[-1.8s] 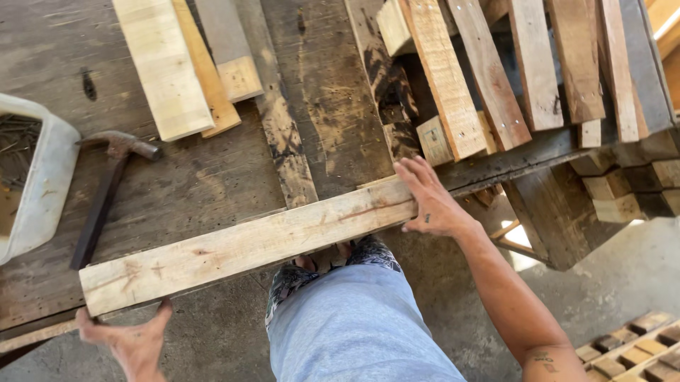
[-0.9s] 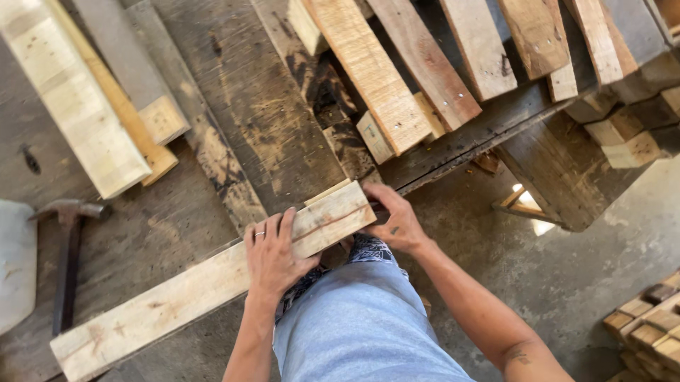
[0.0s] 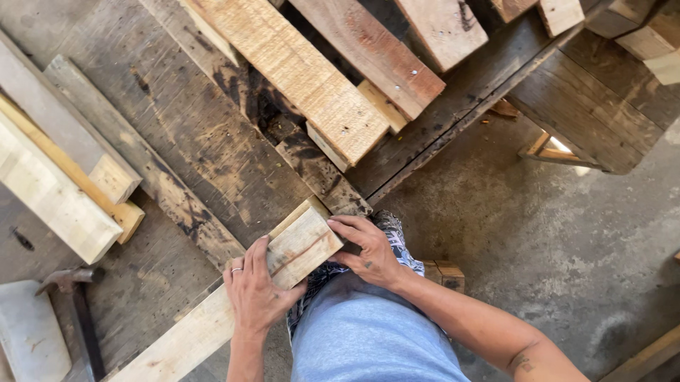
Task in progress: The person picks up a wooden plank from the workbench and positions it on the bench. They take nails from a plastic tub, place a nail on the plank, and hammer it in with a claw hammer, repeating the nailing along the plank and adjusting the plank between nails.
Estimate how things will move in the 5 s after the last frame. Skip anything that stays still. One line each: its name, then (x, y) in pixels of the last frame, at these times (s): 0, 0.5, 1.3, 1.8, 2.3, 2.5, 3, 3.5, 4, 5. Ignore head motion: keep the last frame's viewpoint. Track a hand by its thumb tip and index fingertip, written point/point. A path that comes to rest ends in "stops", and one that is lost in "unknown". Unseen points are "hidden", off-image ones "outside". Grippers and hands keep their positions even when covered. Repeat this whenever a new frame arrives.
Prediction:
long pale wooden plank with reddish streak: (218, 318) (216, 319) (217, 316) (217, 316) (217, 313) (217, 315) (216, 314) (206, 316) (282, 245) (189, 332)
claw hammer: (82, 316) (82, 316) (82, 316) (82, 316) (82, 316) (82, 316) (82, 316) (82, 316) (82, 316) (58, 294)
left hand: (302, 286)/(263, 237) (307, 280)/(266, 231) (306, 285)/(266, 232) (309, 283)/(267, 231) (310, 278)/(268, 230) (310, 279)/(268, 231) (314, 277)/(269, 230) (326, 264)/(273, 215) (128, 316)/(95, 308) (34, 280)/(31, 284)
right hand: (331, 259)/(330, 222) (340, 254)/(333, 221) (337, 255)/(330, 225) (344, 251)/(336, 226) (344, 251)/(336, 225) (344, 249)/(336, 224) (336, 254)/(335, 230) (351, 234)/(348, 213) (390, 147)/(397, 135) (56, 293)/(65, 275)

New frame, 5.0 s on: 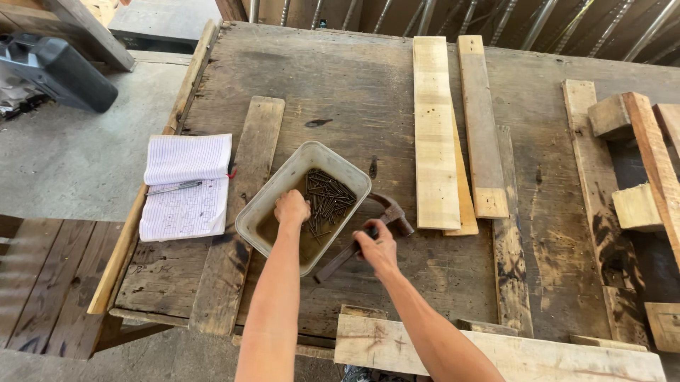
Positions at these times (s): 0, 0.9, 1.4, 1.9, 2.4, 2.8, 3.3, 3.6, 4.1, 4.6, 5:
long pale wooden plank with reddish streak: (494, 359) (494, 359) (494, 359) (494, 359) (494, 359) (494, 359) (494, 359) (494, 359) (492, 373) (478, 366) (474, 367)
claw hammer: (364, 236) (487, 321) outside outside outside outside outside outside outside outside outside
bunch of nails: (305, 207) (290, 212) (414, 286) (602, 373) (602, 379) (597, 377) (597, 380) (599, 379) (573, 354) stops
left hand: (312, 200)/(298, 197) (287, 196)/(291, 195) (415, 270)/(417, 275) (620, 377)/(619, 368) outside/(618, 376) outside/(618, 378) outside/(619, 380) outside/(620, 376) (567, 348)/(582, 334) (564, 351)/(573, 337) (564, 348)/(571, 337)
right hand: (354, 231)/(359, 224) (480, 347)/(472, 291) outside outside outside outside outside outside outside outside outside

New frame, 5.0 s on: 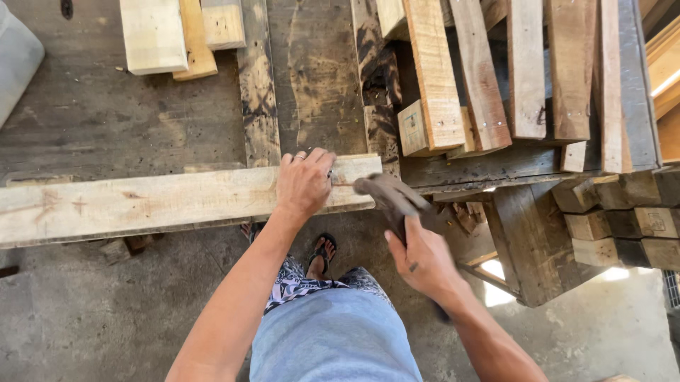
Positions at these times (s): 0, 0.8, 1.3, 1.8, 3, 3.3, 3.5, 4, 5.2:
long pale wooden plank with reddish streak: (181, 201) (225, 199) (227, 198) (209, 197) (162, 199) (169, 198) (171, 199) (171, 198) (164, 194)
claw hammer: (406, 225) (391, 260) (374, 248) (395, 243) (414, 232) (535, 305) (529, 302) (567, 295) (555, 265)
bunch of nails: (329, 174) (293, 180) (294, 181) (310, 178) (335, 169) (335, 170) (337, 171) (337, 171) (338, 165)
left hand: (322, 171)/(331, 159) (299, 174)/(308, 165) (299, 175)/(309, 165) (312, 177)/(317, 165) (325, 165)/(330, 162) (325, 167)/(329, 165) (324, 167)/(329, 166) (322, 166)/(330, 165) (329, 162)/(334, 161)
right hand: (394, 236)/(412, 225) (393, 244)/(389, 238) (374, 230)/(370, 225) (391, 230)/(390, 223) (399, 242)/(413, 237) (554, 303)/(565, 274) (449, 260)/(462, 239) (586, 301)/(582, 276) (519, 259)/(521, 255)

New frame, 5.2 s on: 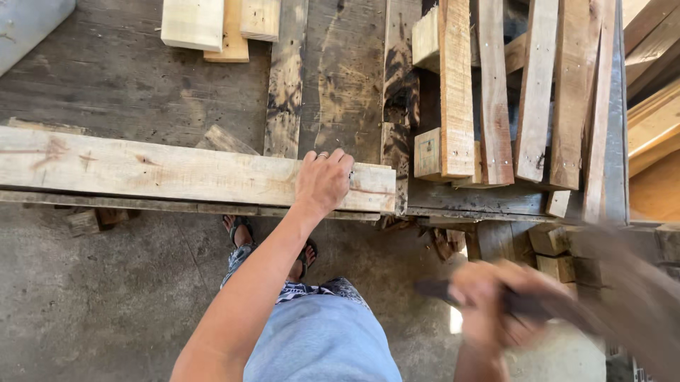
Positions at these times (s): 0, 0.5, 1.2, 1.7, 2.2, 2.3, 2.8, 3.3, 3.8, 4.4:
long pale wooden plank with reddish streak: (186, 174) (190, 176) (211, 173) (211, 173) (199, 180) (200, 180) (209, 181) (213, 177) (222, 176) (224, 176)
claw hammer: (552, 302) (393, 235) (386, 233) (402, 234) (395, 239) (392, 239) (374, 237) (295, 129) (258, 117) (258, 117)
bunch of nails: (350, 175) (304, 205) (243, 247) outside (54, 127) (59, 126) (77, 120) (79, 124) (59, 127) (57, 127)
left hand: (341, 171)/(345, 171) (346, 179)/(342, 160) (236, 234)/(244, 225) outside (83, 123)/(88, 130) (86, 123)/(86, 132) (103, 122)/(109, 132) (107, 131)/(111, 135) (97, 133)/(93, 142) (94, 127)/(92, 140)
right hand: (519, 292)/(523, 288) (376, 242)/(378, 249) (369, 239)/(376, 243) (381, 234)/(390, 234) (376, 233)/(384, 235) (375, 233)/(381, 236) (361, 229)/(375, 232) (274, 128)/(288, 111) (206, 156)/(230, 151) (195, 168)/(205, 139)

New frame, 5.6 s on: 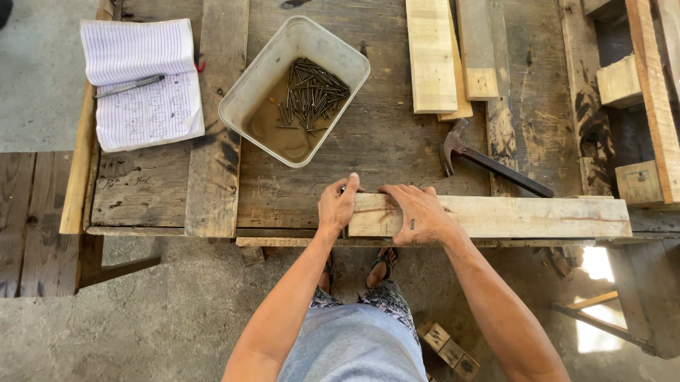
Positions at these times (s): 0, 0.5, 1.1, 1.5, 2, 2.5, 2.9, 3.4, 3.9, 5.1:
bunch of nails: (343, 189) (343, 193) (344, 191) (338, 240) (343, 248) (340, 251) (341, 251) (342, 251) (306, 253) (321, 226)
left hand: (357, 174)/(362, 193) (361, 187)/(357, 196) (361, 182)/(357, 199) (353, 233)/(344, 220) (355, 239)/(351, 224) (352, 240)/(350, 226) (354, 240)/(351, 226) (357, 241)/(352, 227) (323, 242)/(326, 239) (326, 216)/(328, 210)
right hand: (400, 242)/(384, 189) (389, 246)/(383, 189) (390, 245)/(383, 190) (393, 241)/(385, 186) (395, 242)/(385, 188) (397, 244)/(383, 189) (396, 243)/(383, 188) (397, 244)/(385, 189) (394, 244)/(383, 187) (376, 237)/(368, 182)

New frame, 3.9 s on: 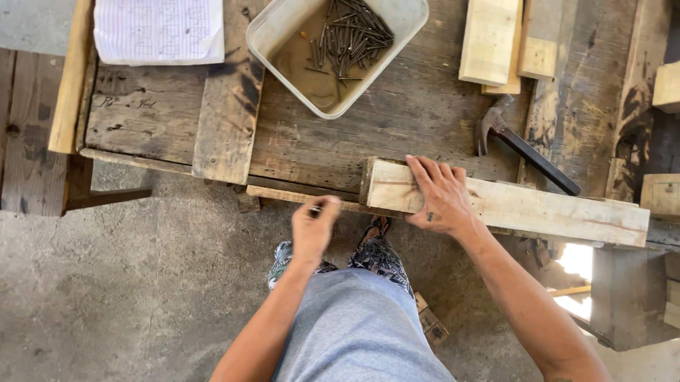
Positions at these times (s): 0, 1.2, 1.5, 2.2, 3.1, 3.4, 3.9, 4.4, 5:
long pale wooden plank with reddish streak: (508, 207) (547, 212) (551, 217) (553, 215) (549, 221) stops
claw hammer: (523, 149) (523, 149) (523, 149) (523, 149) (523, 149) (499, 127) (519, 132) (461, 182) (452, 195)
bunch of nails: (316, 210) (340, 186) (336, 203) (360, 188) (371, 189) (370, 190) (372, 187) (372, 182) (374, 189)
left hand: (335, 202)/(338, 200) (347, 176)/(349, 170) (325, 193)/(322, 186) (369, 176)/(362, 168) (371, 181)/(375, 174) (375, 178)/(375, 174) (378, 176)/(378, 172) (375, 177)/(377, 170) (378, 182)/(382, 173)
right hand: (410, 216)/(412, 155) (394, 206)/(398, 146) (392, 203)/(396, 146) (391, 201)/(394, 144) (430, 173)/(419, 127) (489, 148)/(504, 119) (506, 138)/(508, 131) (449, 192)/(445, 167) (450, 201)/(442, 176)

